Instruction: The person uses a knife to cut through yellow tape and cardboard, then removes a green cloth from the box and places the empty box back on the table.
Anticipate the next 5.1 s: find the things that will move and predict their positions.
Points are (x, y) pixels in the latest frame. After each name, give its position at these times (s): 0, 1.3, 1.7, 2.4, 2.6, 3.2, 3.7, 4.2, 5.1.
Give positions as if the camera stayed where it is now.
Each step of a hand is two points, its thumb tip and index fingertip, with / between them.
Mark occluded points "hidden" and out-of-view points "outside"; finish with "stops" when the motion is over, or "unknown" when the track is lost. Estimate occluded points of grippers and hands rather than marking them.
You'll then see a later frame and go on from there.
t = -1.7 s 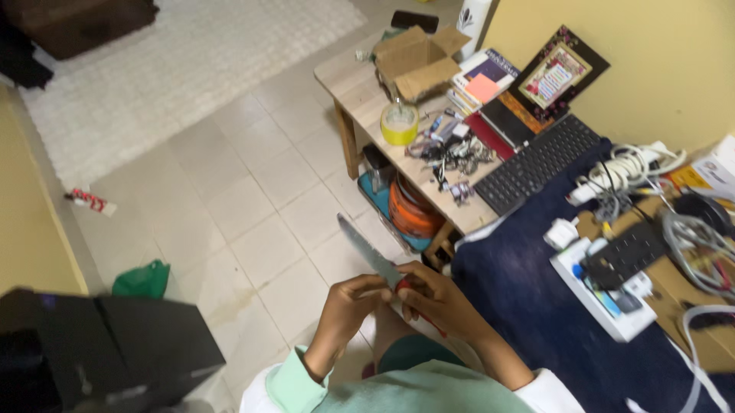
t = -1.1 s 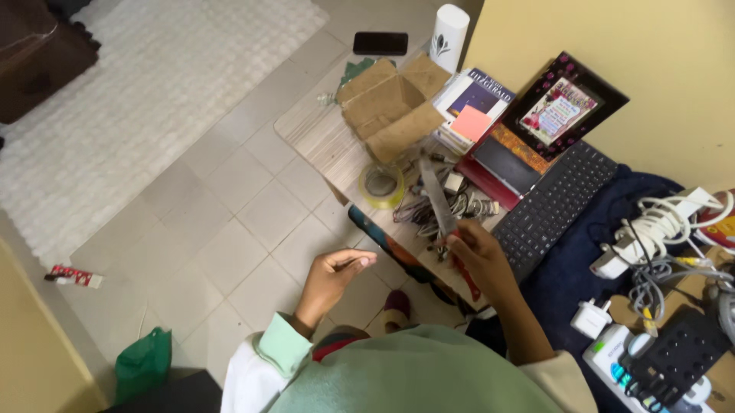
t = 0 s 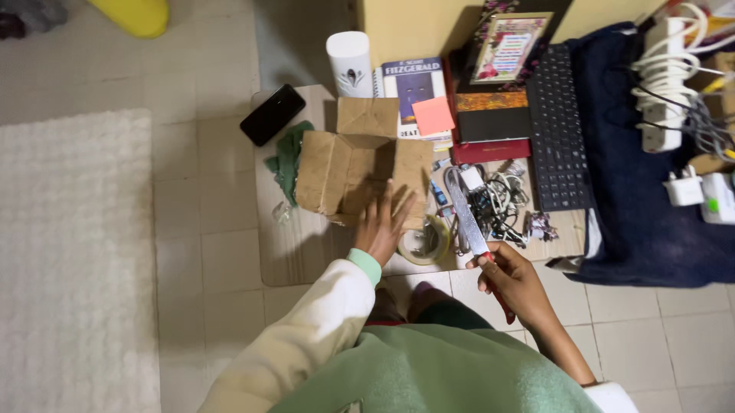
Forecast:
red-handled knife: (480, 249) (449, 266) (427, 255) (490, 236) (485, 215) (508, 147) (476, 233) (436, 250) (435, 324)
yellow tape roll: (423, 240) (423, 240) (423, 243) (452, 240) (456, 235) (433, 207) (393, 185) (376, 191) (364, 190)
small cardboard box: (363, 166) (351, 177) (348, 171) (390, 216) (399, 214) (401, 268) (416, 266) (394, 265) (427, 231)
left hand: (399, 232)/(418, 194) (383, 251)/(398, 221) (377, 226)/(386, 220) (367, 242)/(367, 219) (375, 252)/(370, 220) (429, 242)/(425, 218) (399, 199)/(398, 198) (379, 187)/(384, 196) (356, 194)/(362, 172)
right hand: (482, 259)/(475, 257) (436, 282)/(450, 256) (414, 276)/(426, 246) (473, 256)/(476, 247) (481, 245)/(471, 223) (485, 189)/(480, 169) (446, 249)/(469, 216) (402, 263)/(419, 228) (435, 292)/(434, 318)

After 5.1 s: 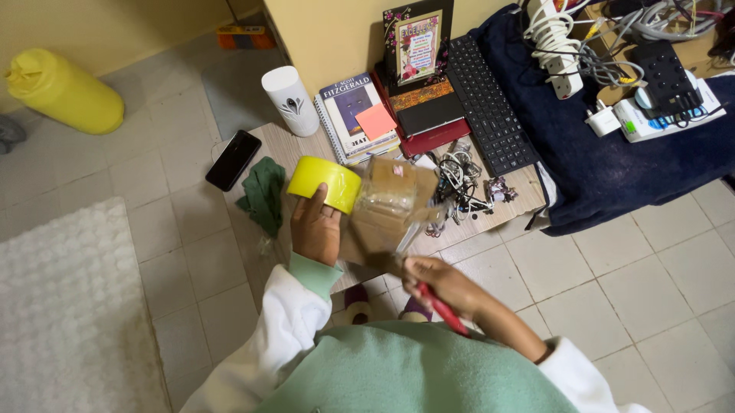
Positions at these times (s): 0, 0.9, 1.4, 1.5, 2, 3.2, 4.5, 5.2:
red-handled knife: (418, 285) (446, 216) (434, 209) (434, 203) (442, 199) (432, 217) (477, 180) (428, 222)
yellow tape roll: (324, 186) (325, 192) (333, 200) (328, 200) (308, 204) (302, 163) (280, 134) (302, 136)
small cardboard box: (390, 209) (383, 192) (388, 198) (388, 196) (392, 198) (381, 209) (367, 216) (371, 214)
left hand: (317, 191)/(320, 173) (312, 192)/(316, 180) (321, 200)/(327, 183) (316, 203)/(321, 184) (313, 204)/(301, 192) (347, 188)/(332, 173) (331, 148)/(311, 136) (346, 163)/(330, 147)
right hand: (411, 257)/(416, 279) (431, 188)/(435, 182) (409, 192)/(414, 202) (411, 193)/(415, 203) (420, 193)/(424, 205) (409, 213)/(411, 219) (452, 189)/(438, 154) (418, 218)/(405, 190)

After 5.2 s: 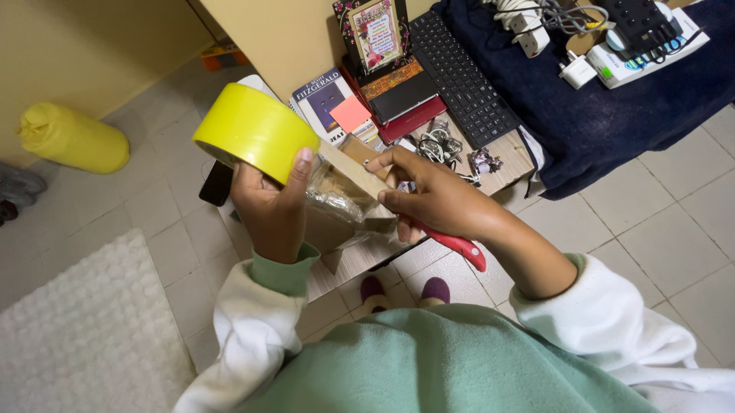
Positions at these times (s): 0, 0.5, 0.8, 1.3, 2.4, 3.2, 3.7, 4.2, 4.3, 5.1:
red-handled knife: (396, 201) (402, 205) (391, 211) (369, 214) (338, 257) (354, 237) (396, 218) (403, 210) (408, 215) (415, 231)
yellow tape roll: (256, 135) (263, 139) (259, 141) (265, 144) (247, 149) (275, 181) (317, 213) (337, 204) (342, 209) (349, 228)
small cardboard box: (339, 201) (347, 208) (342, 202) (339, 219) (330, 162) (357, 158) (358, 153) (382, 125) (384, 127) (398, 144)
left hand: (304, 154)/(288, 142) (311, 158)/(293, 143) (311, 155)/(293, 146) (318, 157)/(295, 150) (249, 159)/(257, 140) (250, 218)/(276, 202) (313, 202)/(317, 156) (347, 200)/(374, 166) (354, 202)/(377, 178) (362, 209)/(369, 197)
right hand: (384, 198)/(370, 173) (382, 194)/(374, 176) (368, 200)/(364, 181) (341, 193)/(349, 177) (326, 227)/(323, 237) (338, 208)/(339, 222) (379, 203)/(391, 221) (396, 202)/(410, 223) (399, 203)/(409, 224) (402, 215)/(414, 237)

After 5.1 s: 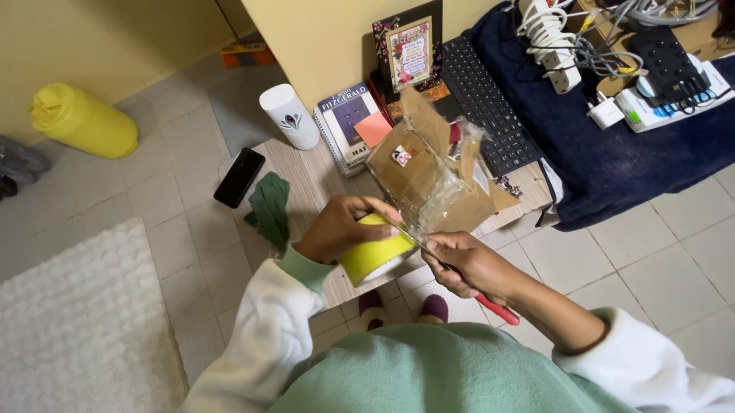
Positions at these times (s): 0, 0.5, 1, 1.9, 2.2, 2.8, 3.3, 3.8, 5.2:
red-handled knife: (442, 259) (455, 268) (442, 270) (457, 263) (435, 258) (411, 252) (403, 247) (404, 250) (389, 239)
yellow tape roll: (376, 250) (366, 256) (372, 257) (358, 255) (359, 262) (355, 265) (353, 265) (349, 265) (348, 260)
small cardboard box: (434, 170) (428, 182) (427, 172) (392, 204) (392, 214) (391, 207) (390, 205) (396, 204) (373, 186)
left hand: (392, 233)/(397, 220) (378, 234)/(382, 226) (387, 243)/(394, 233) (353, 215)/(360, 203) (346, 217)/(356, 210) (340, 219)/(349, 211) (346, 224)/(348, 209) (337, 225)/(335, 207) (341, 230)/(326, 212)
right hand: (430, 242)/(441, 265) (443, 250)/(461, 276) (432, 250)/(447, 275) (455, 268)/(451, 265) (432, 266)/(435, 255) (412, 260)/(418, 257) (406, 257)/(413, 254) (406, 259)/(417, 257) (409, 249)/(402, 242)

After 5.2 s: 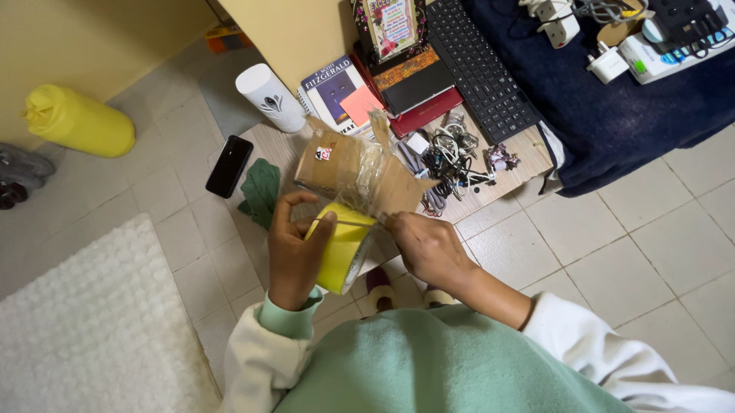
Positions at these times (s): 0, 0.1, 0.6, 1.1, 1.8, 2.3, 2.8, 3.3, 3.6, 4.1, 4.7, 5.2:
red-handled knife: (382, 224) (392, 228) (393, 224) (443, 152) (445, 136) (429, 131) (387, 191) (386, 219) (387, 239) (373, 232) (353, 203) (289, 186)
yellow tape roll: (341, 248) (342, 250) (345, 247) (353, 250) (336, 269) (313, 256) (312, 227) (332, 247) (334, 253) (313, 246) stops
small cardboard box: (362, 170) (369, 172) (379, 161) (371, 171) (393, 139) (390, 123) (392, 123) (397, 131) (383, 137) (374, 138) stops
green cloth: (261, 192) (261, 192) (261, 192) (261, 192) (261, 192) (261, 192) (261, 192) (261, 192) (261, 192) (261, 192) (280, 196) (286, 197)
left hand: (331, 217)/(316, 200) (328, 219)/(316, 203) (304, 214)/(310, 201) (317, 216)/(324, 207) (355, 250)/(339, 232) (345, 243)/(322, 243) (353, 237)/(341, 233) (376, 275)/(363, 276) (378, 280)/(367, 282) (321, 254)/(326, 259) (269, 198)/(269, 199) (297, 206)/(300, 194)
right hand: (403, 232)/(395, 225) (410, 231)/(400, 224) (411, 232)/(403, 225) (414, 173)/(421, 148) (412, 163)/(426, 163) (401, 140)/(418, 145) (384, 178)/(392, 185) (397, 223)/(394, 209) (396, 237)/(384, 209) (378, 246)/(382, 228) (357, 214)/(355, 224) (311, 226)/(306, 208)

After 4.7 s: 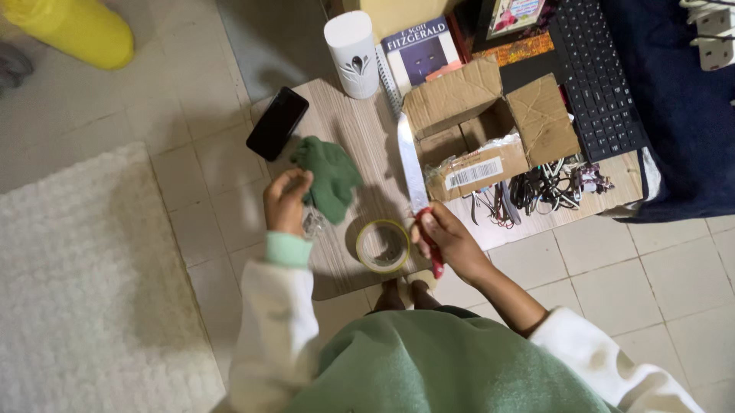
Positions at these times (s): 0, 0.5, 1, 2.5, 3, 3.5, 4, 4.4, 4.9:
red-handled knife: (419, 201) (354, 176) (383, 238) (373, 217) (399, 211) (425, 205) (423, 236) (430, 236) (468, 276)
green cloth: (327, 178) (361, 199) (344, 182) (367, 204) (379, 196) (425, 201) (396, 173) (358, 149) (351, 161)
left hand: (310, 175)/(307, 174) (364, 206)/(366, 188) (329, 176)/(326, 161) (372, 220)/(359, 197) (389, 218)/(372, 180) (430, 217)/(410, 170) (407, 196)/(394, 157) (364, 165)/(343, 137) (361, 170)/(345, 155)
right hand: (425, 216)/(418, 225) (375, 229)/(371, 206) (389, 262)/(393, 256) (393, 251)/(388, 232) (402, 242)/(404, 241) (426, 238)/(428, 260) (428, 250)/(424, 256) (438, 253)/(442, 257) (471, 290)/(477, 290)

